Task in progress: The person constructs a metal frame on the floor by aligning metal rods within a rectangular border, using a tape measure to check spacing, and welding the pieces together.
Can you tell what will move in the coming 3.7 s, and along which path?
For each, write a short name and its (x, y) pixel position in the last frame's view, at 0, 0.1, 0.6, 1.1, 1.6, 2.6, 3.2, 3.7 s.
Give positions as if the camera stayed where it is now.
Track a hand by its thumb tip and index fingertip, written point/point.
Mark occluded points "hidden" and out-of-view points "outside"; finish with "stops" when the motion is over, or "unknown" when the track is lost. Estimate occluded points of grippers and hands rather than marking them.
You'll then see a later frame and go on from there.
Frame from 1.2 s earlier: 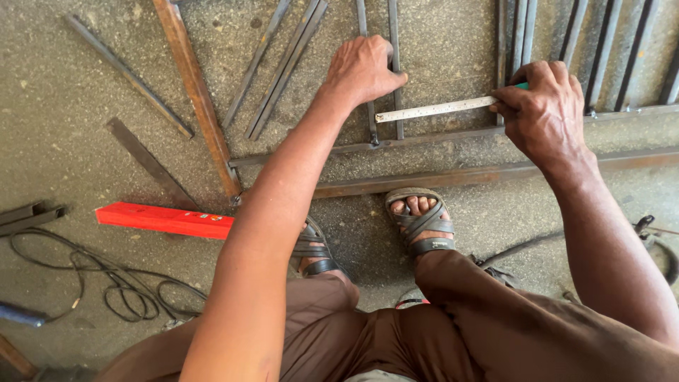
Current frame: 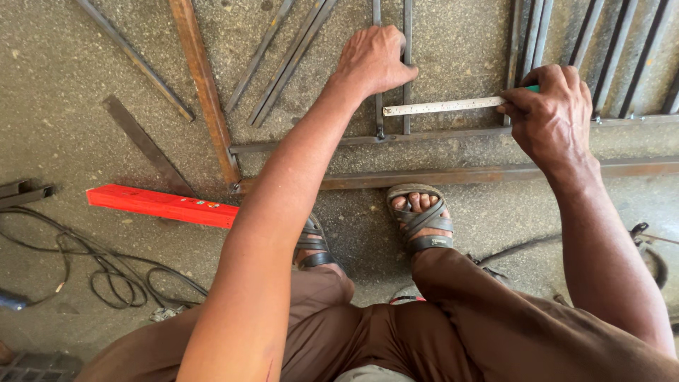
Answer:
white and teal tape measure: (532, 93) (539, 96) (526, 145) (514, 188) (504, 228) stops
black welding electrode holder: (637, 237) (637, 237) (637, 237) (637, 237) (637, 237) outside outside hidden
left hand: (407, 69)/(393, 69) (407, 69)/(392, 69) (409, 68)/(394, 66) (410, 69)/(394, 68) (421, 70)/(399, 68) (402, 82)/(389, 72) (469, 55)/(454, 39) (462, 37)/(442, 22)
right hand: (505, 107)/(509, 101) (507, 113)/(510, 109) (441, 207)/(440, 188) (408, 174)/(412, 133) (534, 185)/(542, 183) (655, 308)/outside outside outside

